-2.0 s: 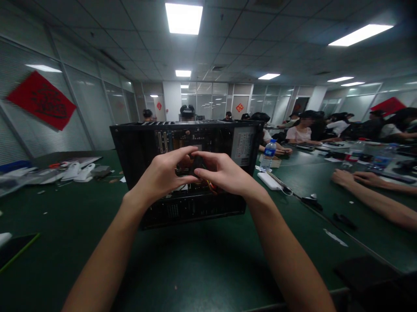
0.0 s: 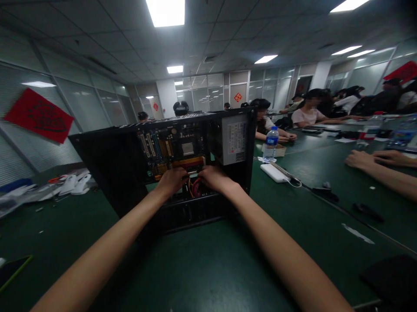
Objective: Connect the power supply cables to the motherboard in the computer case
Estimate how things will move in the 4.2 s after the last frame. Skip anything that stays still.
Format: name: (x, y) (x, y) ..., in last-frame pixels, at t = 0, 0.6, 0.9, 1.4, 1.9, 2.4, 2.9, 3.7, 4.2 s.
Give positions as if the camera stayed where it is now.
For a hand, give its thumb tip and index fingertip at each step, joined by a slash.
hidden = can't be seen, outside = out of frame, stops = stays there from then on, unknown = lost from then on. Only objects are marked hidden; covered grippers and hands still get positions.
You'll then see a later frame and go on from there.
right hand: (202, 179)/(200, 180) (203, 182)/(200, 182) (203, 183)/(200, 183) (201, 182)/(200, 182) (193, 176)/(191, 175) (193, 177)/(191, 176) (193, 178)/(192, 177) (194, 176)/(192, 174) (199, 174)/(200, 175)

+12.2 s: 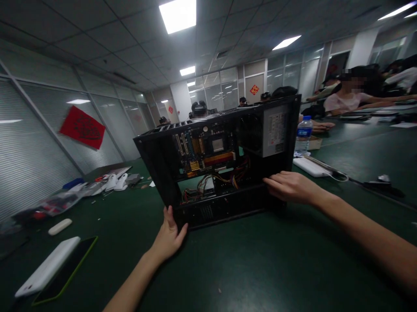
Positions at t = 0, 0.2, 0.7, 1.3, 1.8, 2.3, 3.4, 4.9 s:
multicolored power cable bundle with connector: (225, 178) (225, 178) (218, 178) (217, 177) (221, 174) (224, 178) (236, 186) (242, 169)
right hand: (268, 187)/(262, 184) (261, 189)/(261, 186) (216, 184)/(216, 181) (218, 178)/(211, 177) (229, 174)/(225, 176) (239, 194)/(236, 192) (235, 172)/(241, 171) (237, 167)/(253, 173)

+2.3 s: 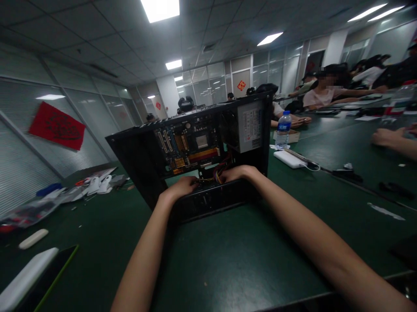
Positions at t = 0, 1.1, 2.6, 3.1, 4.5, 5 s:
multicolored power cable bundle with connector: (210, 176) (219, 184) (220, 167) (218, 166) (210, 170) (209, 170)
left hand: (198, 184)/(199, 186) (221, 213)/(226, 198) (210, 180)/(212, 182) (212, 175)/(204, 175) (208, 180)/(206, 155) (202, 179)/(198, 156)
right hand: (225, 190)/(222, 189) (216, 170)/(223, 168) (211, 166)/(229, 171) (204, 169)/(215, 173) (204, 181)/(204, 180) (210, 161)/(195, 158)

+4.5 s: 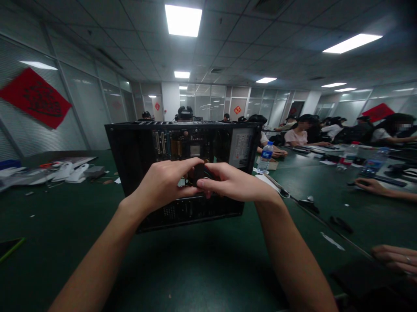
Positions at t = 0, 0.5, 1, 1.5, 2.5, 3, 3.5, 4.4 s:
multicolored power cable bundle with connector: (202, 177) (199, 177) (194, 178) (197, 182) stops
left hand: (198, 185)/(201, 162) (191, 184)/(192, 162) (186, 172)/(190, 165) (189, 176)/(192, 174) (189, 177)/(189, 175) stops
right hand: (196, 184)/(195, 184) (202, 169)/(189, 163) (204, 168)/(199, 167) (205, 178)/(205, 177) (205, 180)/(205, 179) (204, 181)/(204, 179) (200, 175)/(200, 176) (199, 176)/(199, 176)

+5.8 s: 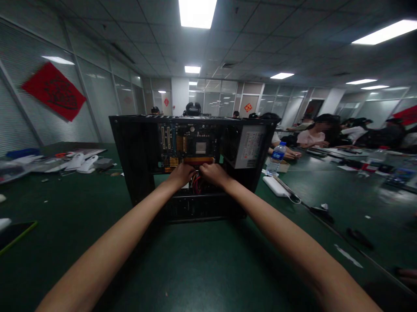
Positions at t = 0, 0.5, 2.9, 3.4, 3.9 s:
left hand: (195, 173)/(194, 175) (194, 173)/(195, 175) (182, 199)/(183, 197) (181, 203)/(184, 198) (184, 203)/(184, 197)
right hand: (203, 171)/(202, 171) (207, 174)/(202, 172) (238, 187)/(236, 191) stops

